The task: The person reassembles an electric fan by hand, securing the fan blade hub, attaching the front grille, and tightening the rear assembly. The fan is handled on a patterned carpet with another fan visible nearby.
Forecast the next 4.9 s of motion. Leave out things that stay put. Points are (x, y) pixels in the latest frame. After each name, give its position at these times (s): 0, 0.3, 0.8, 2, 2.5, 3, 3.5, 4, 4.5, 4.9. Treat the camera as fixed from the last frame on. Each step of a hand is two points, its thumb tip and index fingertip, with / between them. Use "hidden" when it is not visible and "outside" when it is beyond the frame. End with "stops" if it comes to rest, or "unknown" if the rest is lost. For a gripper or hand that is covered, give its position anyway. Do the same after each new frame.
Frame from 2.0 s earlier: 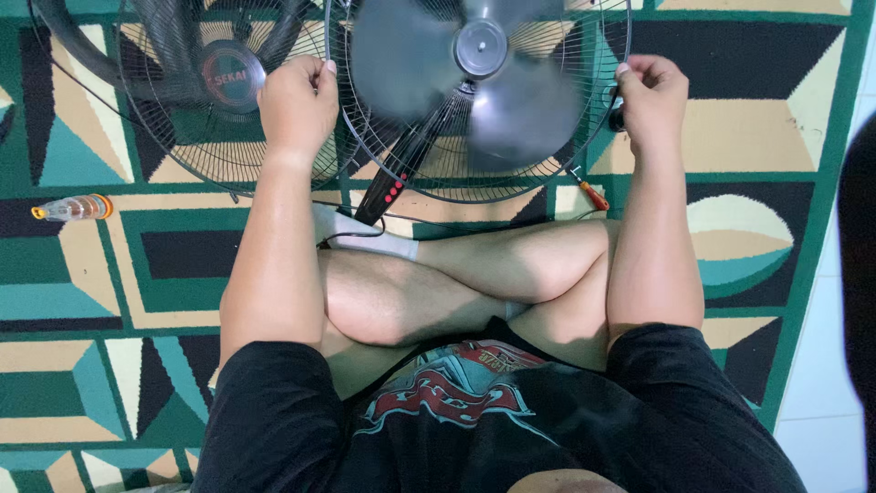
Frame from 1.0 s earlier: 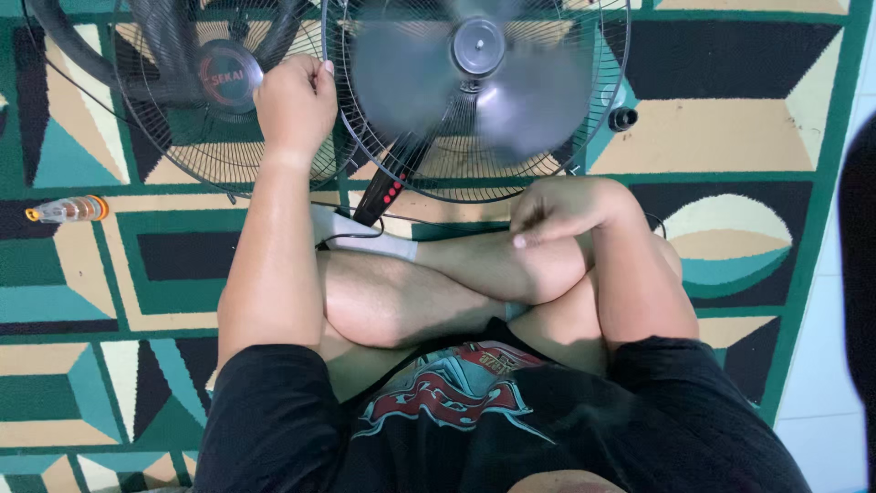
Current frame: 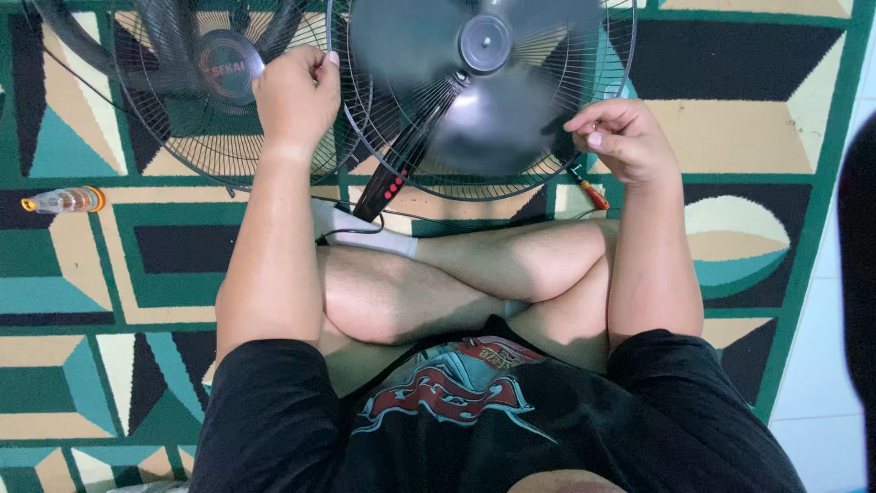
left hand: (332, 55)/(328, 70) (336, 56)/(328, 70) (336, 58)/(327, 73) (333, 58)/(324, 75) (334, 61)/(324, 76) (334, 61)/(326, 75) (383, 74)/(351, 21) (384, 75)/(361, 34) (341, 61)/(330, 85) (350, 62)/(341, 66)
right hand: (593, 141)/(578, 126) (591, 93)/(597, 73) (563, 93)/(593, 45) (566, 62)/(598, 2) (522, 282)/(507, 278) (516, 250)/(503, 248) (532, 115)/(532, 105) (689, 58)/(680, 48) (615, 94)/(609, 105) (607, 95)/(601, 104)

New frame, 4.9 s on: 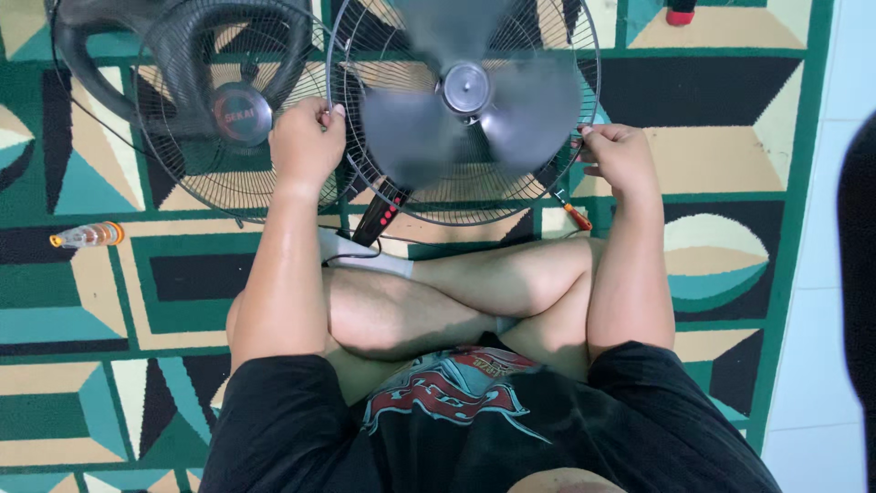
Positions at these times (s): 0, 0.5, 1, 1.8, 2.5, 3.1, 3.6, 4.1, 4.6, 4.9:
electric fan body with rear wire grille: (463, 104) (458, 110) (452, 108) (457, 106) (457, 105) (457, 107) (459, 99) (453, 103) (447, 101) (444, 101)
black plastic knob: (603, 149) (603, 149) (603, 149) (603, 149) (603, 144) (636, 102) (516, 146) (523, 121) (536, 119) (557, 118)
translucent blade cap nut: hidden hidden (591, 125) (629, 102) (637, 113) (647, 126) (608, 129) (562, 132) (577, 130) (589, 135)
left hand: (339, 110)/(330, 112) (339, 109)/(325, 114) (339, 118)/(326, 116) (337, 117)/(325, 114) (330, 110)/(315, 103) (329, 110)/(312, 99) (328, 107)/(309, 88) (320, 106)/(305, 85) (318, 107)/(301, 92) (315, 106)/(299, 96)
right hand: (585, 128)/(581, 136) (599, 119)/(588, 137) (601, 164)/(627, 125) (644, 90)/(629, 106) (597, 142)/(625, 141) (672, 94)/(644, 84) (529, 129)/(530, 84) (528, 127)/(525, 97) (535, 141)/(551, 90) (555, 139)/(572, 80)

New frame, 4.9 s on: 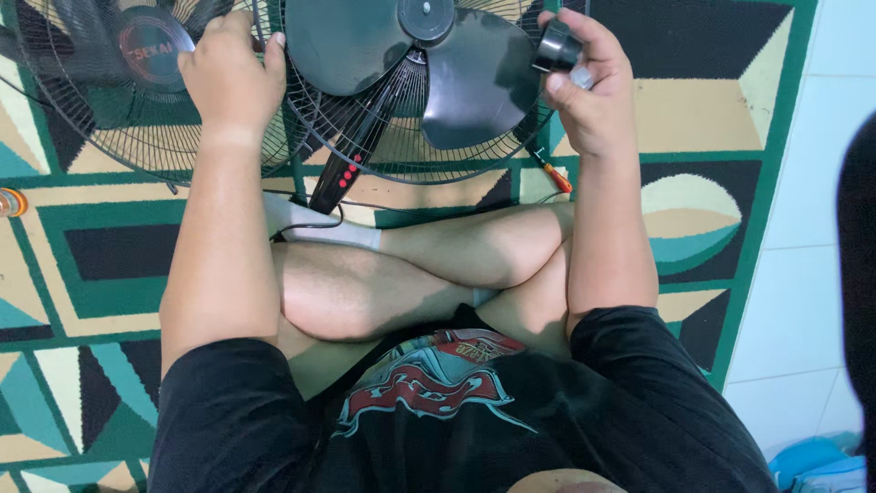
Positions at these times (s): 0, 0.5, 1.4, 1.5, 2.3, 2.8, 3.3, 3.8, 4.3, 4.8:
electric fan body with rear wire grille: (422, 44) (428, 52) (453, 47) (456, 47) (457, 54) (451, 50) (450, 52) (456, 57) (450, 49) (454, 48)
black plastic knob: (556, 48) (639, 55) (616, 88) stops
translucent blade cap nut: (582, 78) (621, 60) (682, 32) (650, 35) (493, 19) (488, 23) (488, 29) (489, 36) (470, 27) (471, 28)
left hand: (273, 42)/(253, 28) (278, 49)/(257, 30) (305, 45)/(282, 11) (305, 43)/(285, 10) (348, 50)/(332, 41) (344, 50)/(327, 39) (344, 50)/(327, 44) (346, 50)/(328, 42) (326, 51)/(309, 51) (327, 52)/(309, 51)
right hand: (547, 80)/(566, 13) (628, 59)/(650, 46) (672, 21)/(679, 10) (629, 26)/(635, 13) (496, 41)/outside (490, 42)/(495, 1) (491, 49)/(491, 7) (487, 58)/(499, 22) (474, 71)/(491, 9) (461, 48)/(477, 13)

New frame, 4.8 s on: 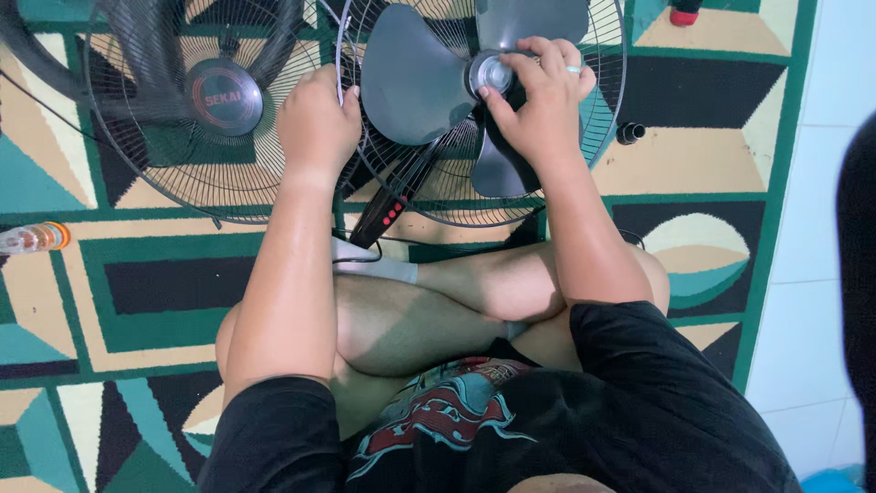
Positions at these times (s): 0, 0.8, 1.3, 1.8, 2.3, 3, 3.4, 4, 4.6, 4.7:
translucent blade cap nut: (495, 74) (491, 72) (489, 74) (494, 79) (493, 78) (526, 65) (498, 78) (490, 80) stops
left hand: (356, 91)/(337, 89) (354, 92)/(336, 89) (352, 92)/(334, 86) (368, 93)/(331, 58) (413, 151)/(399, 148) (408, 144)/(396, 145) stops
right hand: (486, 93)/(504, 62) (483, 93)/(506, 73) (496, 91)/(498, 62) (497, 96)/(494, 65) (485, 101)/(501, 71) (540, 63)/(530, 45) (507, 90)/(505, 59) (494, 96)/(495, 67) (478, 89)/(505, 73) (473, 89)/(507, 80)

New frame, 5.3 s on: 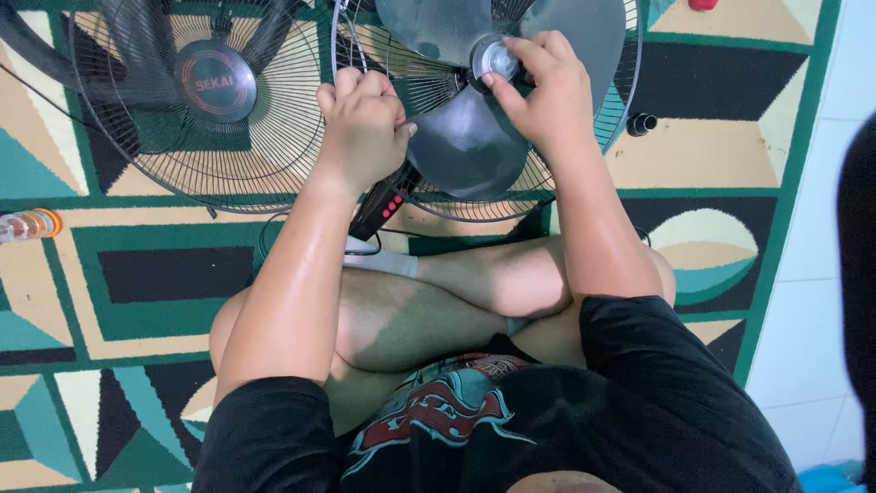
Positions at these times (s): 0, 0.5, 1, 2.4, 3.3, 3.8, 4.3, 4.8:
right hand: (488, 81)/(506, 41) (489, 80)/(507, 44) (499, 96)/(516, 52) (494, 81)/(508, 54) (489, 76)/(504, 48) (479, 95)/(535, 70) (481, 72)/(505, 51) (488, 83)/(506, 48)

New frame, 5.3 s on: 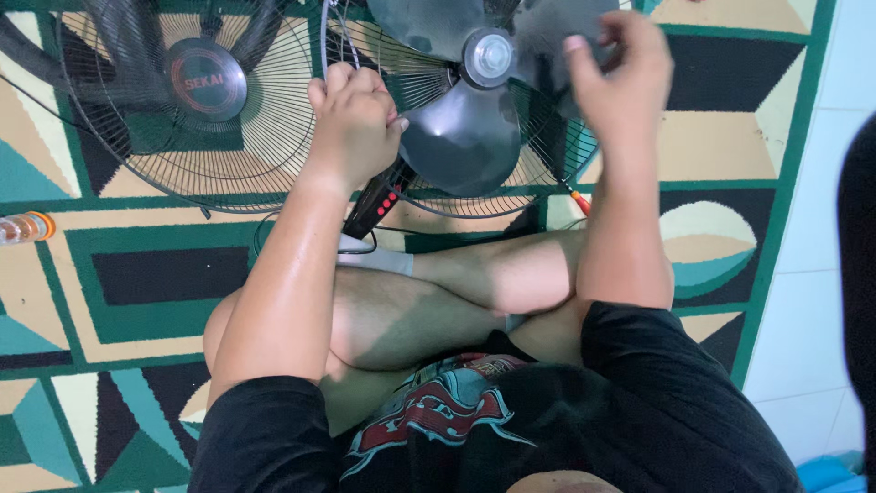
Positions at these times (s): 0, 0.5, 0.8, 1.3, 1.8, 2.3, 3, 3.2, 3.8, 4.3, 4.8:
electric fan body with rear wire grille: (476, 78) (475, 72) (472, 71) (470, 72) (479, 71) (497, 68) stops
grey three-blade fan propeller: (487, 58) (487, 58) (487, 58) (488, 51) (495, 51) (485, 58) (469, 54) stops
left hand: (403, 127)/(389, 127) (398, 111)/(381, 113) (452, 85)/(434, 28) (496, 64)/(503, 33) (504, 77)/(506, 33) (492, 72)/(507, 28) (482, 66)/(494, 33) (489, 61)/(491, 27) (502, 77)/(478, 39) (485, 92)/(467, 36) (486, 90)/(476, 31)
right hand: (576, 46)/(604, 21) (642, 104)/(663, 97) (642, 62)/(622, 51) (586, 67)/(593, 51) (567, 76)/(595, 53) (525, 121)/(526, 108) (576, 89)/(573, 86) (572, 99)/(568, 96) stops

